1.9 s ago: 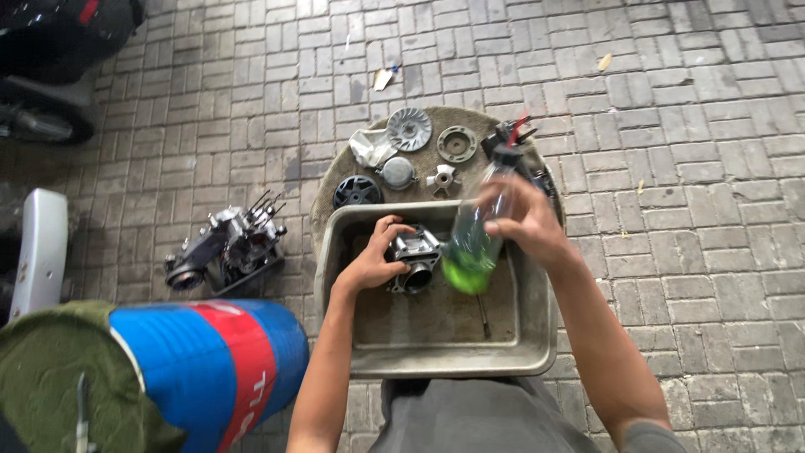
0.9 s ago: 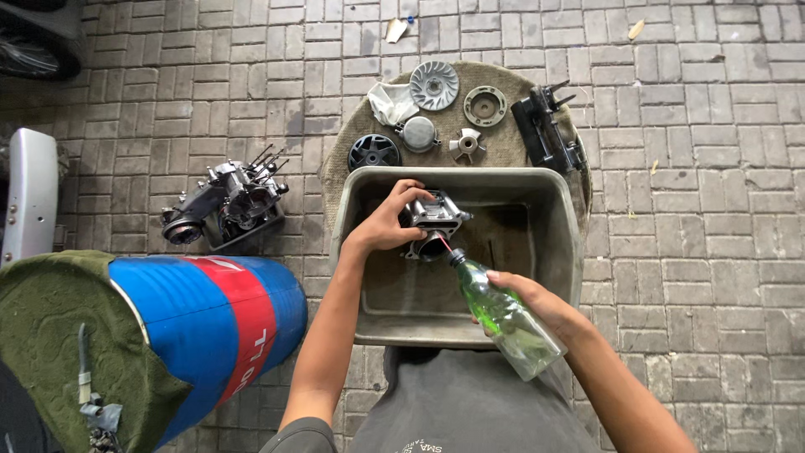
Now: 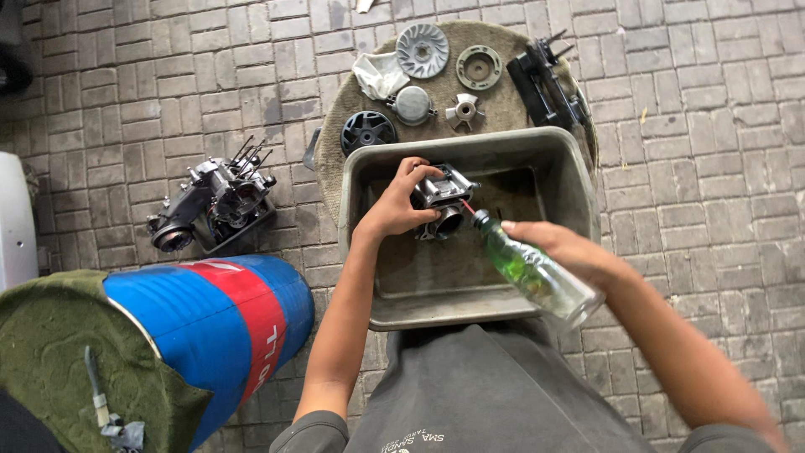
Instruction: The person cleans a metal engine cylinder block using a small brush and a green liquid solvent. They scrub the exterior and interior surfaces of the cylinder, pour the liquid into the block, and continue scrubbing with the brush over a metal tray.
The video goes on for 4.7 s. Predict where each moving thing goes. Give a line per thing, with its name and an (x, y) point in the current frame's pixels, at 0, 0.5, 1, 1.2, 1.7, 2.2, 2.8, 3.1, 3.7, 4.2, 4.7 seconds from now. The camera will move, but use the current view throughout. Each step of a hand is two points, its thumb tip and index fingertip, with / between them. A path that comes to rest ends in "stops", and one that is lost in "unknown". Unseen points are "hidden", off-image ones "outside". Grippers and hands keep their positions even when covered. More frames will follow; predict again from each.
finned metal engine cylinder block: (441, 201) (446, 201) (446, 200) (446, 200) (446, 201) (446, 203) (446, 200) (457, 203) (441, 199) (429, 230) (442, 227)
clear plastic bottle of green solvent with red nozzle: (537, 272) (545, 266) (528, 273) (542, 266) (528, 271) (537, 270) (547, 283) (564, 283) (571, 260) (559, 272) (564, 279)
left hand: (439, 213)/(441, 175) (443, 215)/(445, 176) (444, 216)/(448, 177) (443, 215)/(447, 176) (444, 216)/(448, 176) (443, 216)/(448, 177) (446, 220)/(432, 164) (454, 235)/(450, 177) (443, 227)/(470, 223) (426, 257)/(461, 239) (428, 266)/(440, 197)
right hand: (502, 231)/(501, 252) (500, 230)/(508, 247) (481, 239)/(496, 255) (496, 231)/(506, 248) (477, 237)/(488, 253) (488, 239)/(497, 251) (503, 255)/(516, 262) (526, 275)/(528, 256) (541, 259)/(549, 246) (554, 250)/(531, 242) (534, 282)/(533, 236)

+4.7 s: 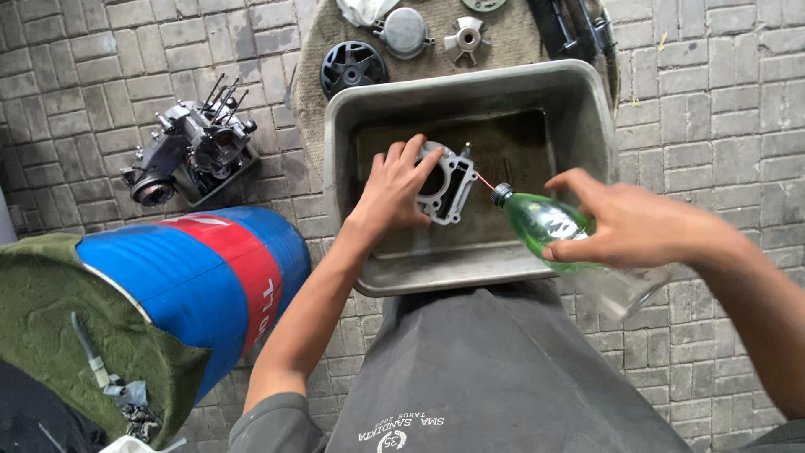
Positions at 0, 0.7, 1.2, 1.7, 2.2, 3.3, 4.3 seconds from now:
finned metal engine cylinder block: (440, 184) (447, 170) (448, 169) (448, 168) (447, 168) (435, 189) (428, 182)
clear plastic bottle of green solvent with red nozzle: (579, 248) (564, 176) (551, 145) (550, 139) (550, 145) (604, 29) (542, 26)
left hand: (425, 226)/(438, 149) (436, 205)/(444, 149) (436, 201)/(450, 135) (438, 198)/(451, 135) (437, 197)/(450, 134) (428, 237)/(434, 150) (440, 230)/(434, 146)
right hand: (546, 252)/(545, 197) (577, 215)/(569, 154) (555, 191)/(561, 126) (557, 182)/(566, 122) (549, 190)/(568, 130) (552, 52)/outside (550, 55)/outside

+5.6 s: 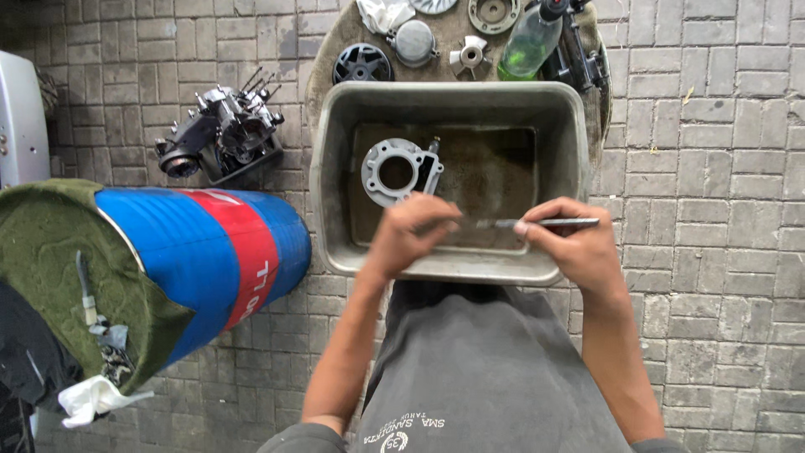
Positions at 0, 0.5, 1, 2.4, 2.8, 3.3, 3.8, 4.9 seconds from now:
finned metal engine cylinder block: (401, 172) (417, 169) (437, 179) (428, 179) (425, 183) (424, 180) (424, 174) (428, 171)
small thin-handled brush: (537, 223) (553, 224) (539, 205) (470, 198) (480, 179) (482, 180) (476, 177) (475, 136)
left hand: (454, 225)/(462, 217) (402, 204)/(424, 151) (428, 217)/(430, 129) (411, 208)/(436, 149) (408, 210)/(435, 150) (407, 210)/(434, 147) (410, 202)/(430, 141) (404, 195)/(428, 138)
right hand: (515, 233)/(524, 224) (532, 222)/(544, 219) (520, 204)/(528, 197) (451, 197)/(457, 199) (465, 178)/(467, 181) (464, 185)/(465, 182) (463, 169)/(471, 175) (464, 144)/(465, 147)

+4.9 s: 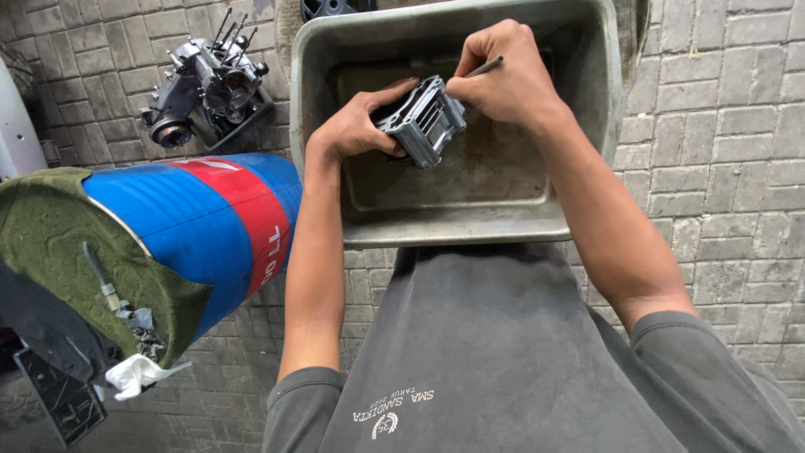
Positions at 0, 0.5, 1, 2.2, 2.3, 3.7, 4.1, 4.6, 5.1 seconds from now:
finned metal engine cylinder block: (421, 121) (418, 122) (417, 122) (417, 120) (418, 118) (409, 104) (402, 102) stops
small thin-handled brush: (472, 74) (472, 92) (470, 110) (474, 102) (477, 98) (477, 126) (459, 91) (467, 65) (449, 84)
left hand: (397, 153)/(418, 80) (396, 154)/(419, 83) (396, 153)/(418, 82) (395, 150)/(417, 80) (396, 152)/(419, 83) (378, 116)/(411, 65) (397, 116)/(408, 75) (389, 113)/(408, 74) (397, 114)/(409, 70)
right hand: (459, 85)/(460, 88) (450, 99)/(454, 102) (449, 109)/(453, 116) (450, 102)/(455, 111) (444, 108)/(454, 115) (462, 111)/(458, 104) (437, 80)/(441, 86) (435, 70)/(442, 70) (429, 81)/(426, 83)

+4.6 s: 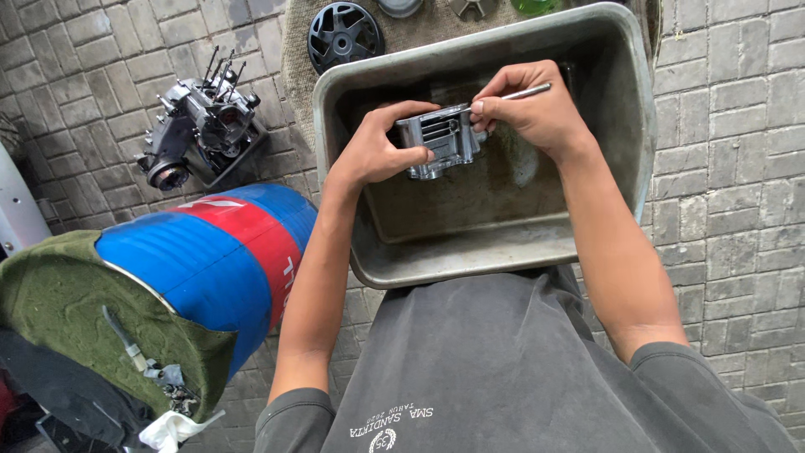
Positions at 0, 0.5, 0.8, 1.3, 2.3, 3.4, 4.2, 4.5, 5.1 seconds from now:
finned metal engine cylinder block: (439, 141) (438, 138) (438, 139) (438, 141) (439, 141) (439, 139) (438, 144) (440, 143) (444, 124)
small thin-handled brush: (503, 99) (490, 123) (489, 130) (489, 136) (491, 143) (476, 153) (475, 139) (489, 133) (526, 150)
left hand: (426, 155)/(440, 112) (433, 153)/(439, 107) (436, 155)/(440, 107) (435, 156)/(441, 107) (437, 158)/(441, 107) (437, 158)/(442, 107) (438, 162)/(444, 110) (438, 158)/(442, 108) (432, 125)/(431, 96)
right hand: (470, 107)/(477, 107) (469, 121)/(466, 123) (465, 128)/(462, 130) (471, 136)/(471, 131) (476, 135)/(478, 142) (452, 150)/(459, 153) (451, 144)/(459, 144) (463, 136)/(465, 142) (508, 142)/(513, 144)

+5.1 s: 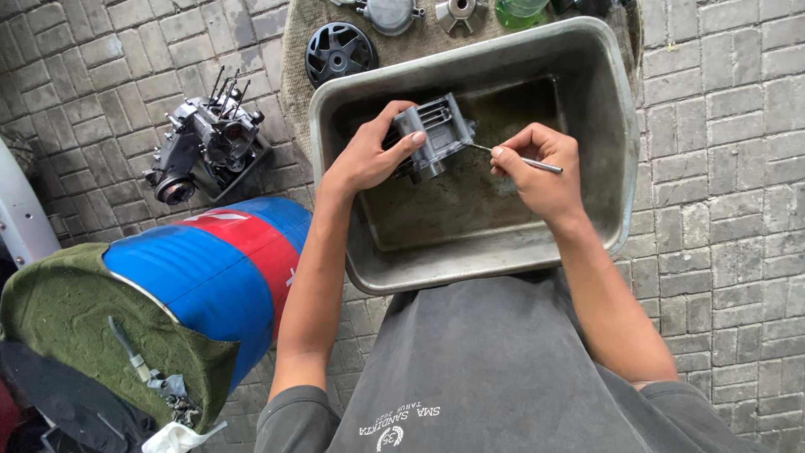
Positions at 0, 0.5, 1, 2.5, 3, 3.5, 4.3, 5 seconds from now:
finned metal engine cylinder block: (433, 135) (449, 143) (460, 144) (415, 143) (444, 130) (476, 148) (443, 144) (468, 154)
small thin-handled brush: (512, 157) (535, 147) (554, 152) (557, 153) (536, 149) (539, 153) (494, 175) (529, 200)
left hand: (421, 135)/(420, 109) (449, 131)/(452, 99) (483, 134)/(476, 102) (385, 103)/(400, 126) (440, 126)/(425, 96) (460, 153)/(452, 105) (411, 147)/(420, 112) (471, 174)/(460, 116)
right hand: (494, 151)/(500, 153) (522, 136)/(527, 140) (541, 139)/(545, 146) (540, 141)/(550, 144) (513, 151)/(525, 139) (517, 154)/(530, 145) (482, 172)/(483, 160) (514, 189)/(506, 193)

